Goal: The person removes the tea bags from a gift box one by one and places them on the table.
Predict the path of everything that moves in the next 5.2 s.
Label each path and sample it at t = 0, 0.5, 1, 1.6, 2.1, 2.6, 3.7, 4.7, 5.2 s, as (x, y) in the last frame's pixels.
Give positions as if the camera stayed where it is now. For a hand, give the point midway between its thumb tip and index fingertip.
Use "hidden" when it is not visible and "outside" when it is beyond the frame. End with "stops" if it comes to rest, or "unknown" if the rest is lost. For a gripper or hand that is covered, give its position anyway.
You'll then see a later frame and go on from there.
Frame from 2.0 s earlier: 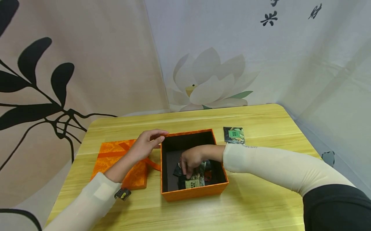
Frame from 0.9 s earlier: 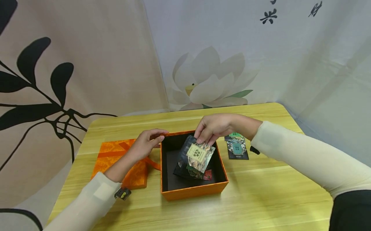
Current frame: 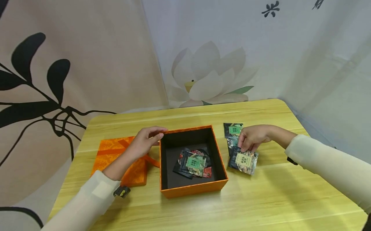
tea bag with pale yellow label: (243, 160) (243, 167) stops
tea bag with green label: (194, 164) (194, 164) (194, 164) (194, 164) (194, 164) (192, 168) (188, 178) (184, 176) (203, 141)
right hand: (237, 150) (235, 157) (230, 147) (194, 143) (187, 157) (185, 154) (177, 162) (184, 166) (210, 132)

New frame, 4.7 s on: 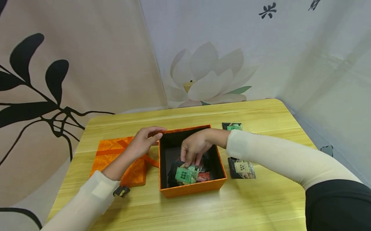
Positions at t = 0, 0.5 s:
tea bag with green label: (184, 175) (203, 139)
right hand: (184, 165) (209, 131)

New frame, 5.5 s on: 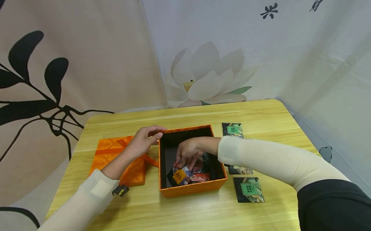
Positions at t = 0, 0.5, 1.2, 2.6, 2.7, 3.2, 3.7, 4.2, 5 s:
tea bag with orange label: (180, 176) (182, 174) (198, 148) (253, 127) stops
right hand: (175, 167) (178, 163) (196, 138) (251, 122) (251, 122) (253, 123) (238, 113) (182, 148) (175, 150)

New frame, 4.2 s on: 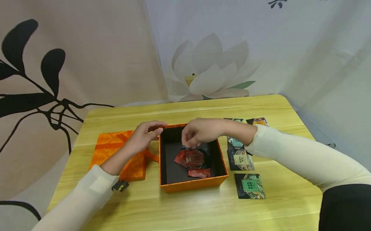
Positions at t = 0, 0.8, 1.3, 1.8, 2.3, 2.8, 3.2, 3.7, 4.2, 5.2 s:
pink and black tea bag: (195, 158) (196, 160) (196, 162) (200, 169) (201, 172) (200, 172) (200, 173) (197, 171) (196, 166) hidden
right hand: (183, 145) (176, 146) (177, 146) (179, 155) (180, 156) (183, 159) (192, 165) (190, 162) (190, 155) unknown

